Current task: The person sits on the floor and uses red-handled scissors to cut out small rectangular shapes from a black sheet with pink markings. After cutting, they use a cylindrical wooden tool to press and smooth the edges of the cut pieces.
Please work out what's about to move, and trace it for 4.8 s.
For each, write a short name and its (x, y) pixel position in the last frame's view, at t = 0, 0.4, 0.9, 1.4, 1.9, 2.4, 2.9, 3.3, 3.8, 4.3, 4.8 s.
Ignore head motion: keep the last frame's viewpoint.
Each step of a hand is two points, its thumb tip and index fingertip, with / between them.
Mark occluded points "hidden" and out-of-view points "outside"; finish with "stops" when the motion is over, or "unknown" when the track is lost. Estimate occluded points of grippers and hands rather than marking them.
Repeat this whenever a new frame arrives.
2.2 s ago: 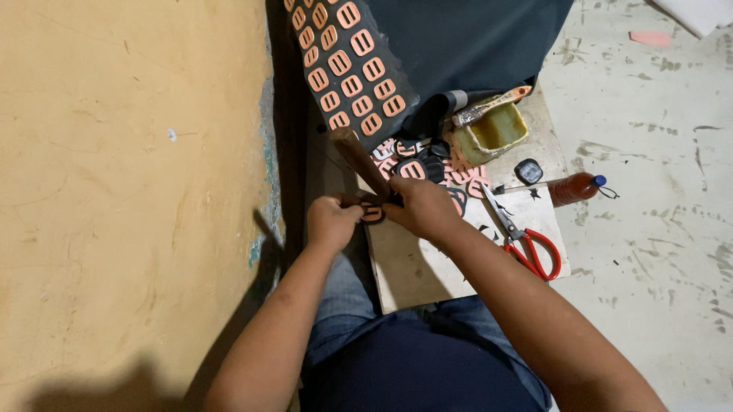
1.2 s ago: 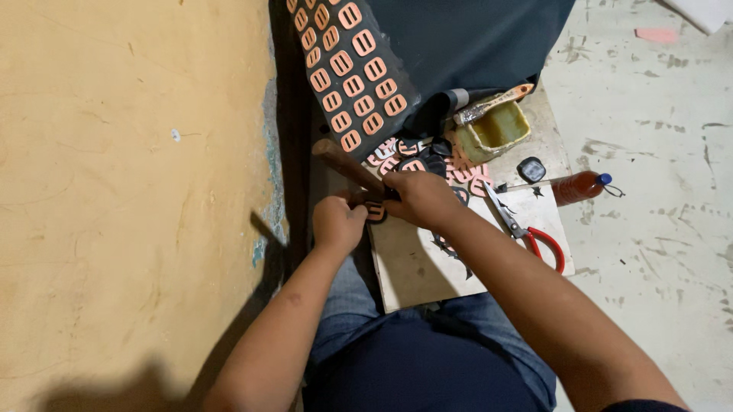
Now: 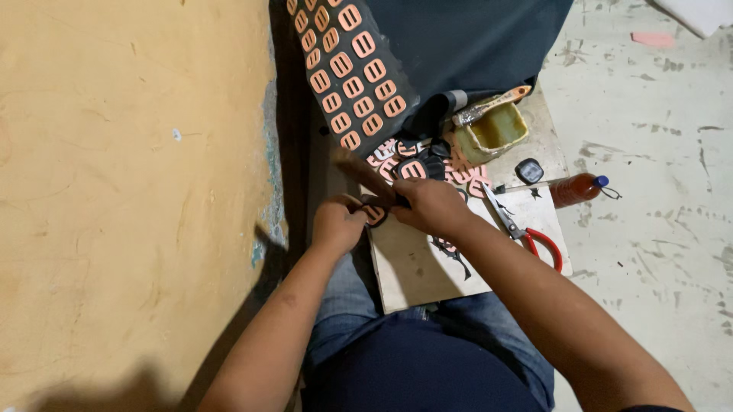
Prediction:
wooden-handled hammer: (371, 181) (371, 190) (376, 180) (385, 167) (380, 168) (381, 165) (383, 174) (384, 166) (380, 175) (381, 166) (372, 172)

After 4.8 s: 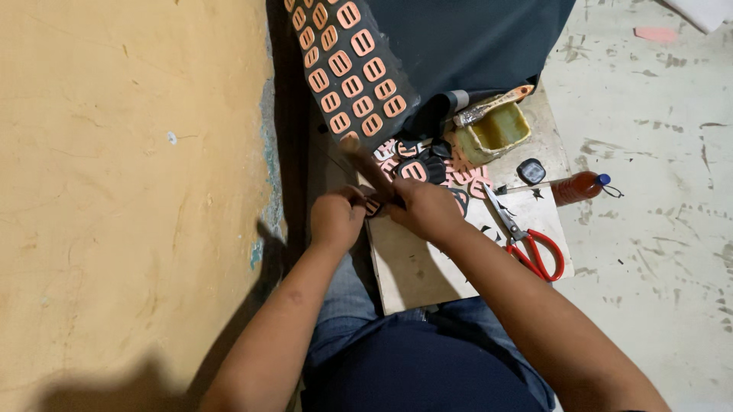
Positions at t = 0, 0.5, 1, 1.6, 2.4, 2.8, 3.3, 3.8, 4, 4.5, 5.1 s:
wooden-handled hammer: (372, 173) (375, 187) (375, 189) (380, 193) (392, 193) (391, 196) (390, 199) (370, 163) (373, 178) (390, 182) (379, 186)
right hand: (381, 207)/(389, 192) (386, 212)/(391, 194) (381, 212)/(392, 197) (382, 216)/(395, 200) (384, 221)/(397, 206) (381, 220)/(397, 205) (380, 220)/(396, 206) (380, 208)/(389, 187) (380, 211)/(390, 196) stops

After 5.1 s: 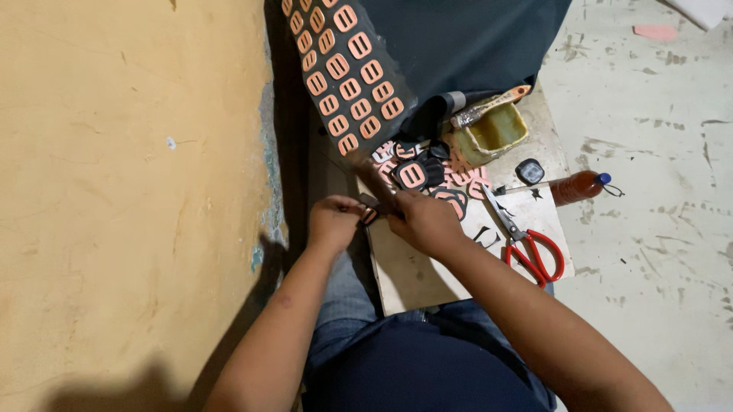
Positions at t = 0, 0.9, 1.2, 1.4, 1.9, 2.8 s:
wooden-handled hammer: (378, 188) (368, 174) (373, 177) (371, 172) (378, 172) (390, 168)
right hand: (380, 215)/(388, 202) (376, 209)/(388, 194) (387, 214)/(394, 199) (385, 212)/(392, 197) (388, 217)/(390, 196) (396, 209)/(398, 191)

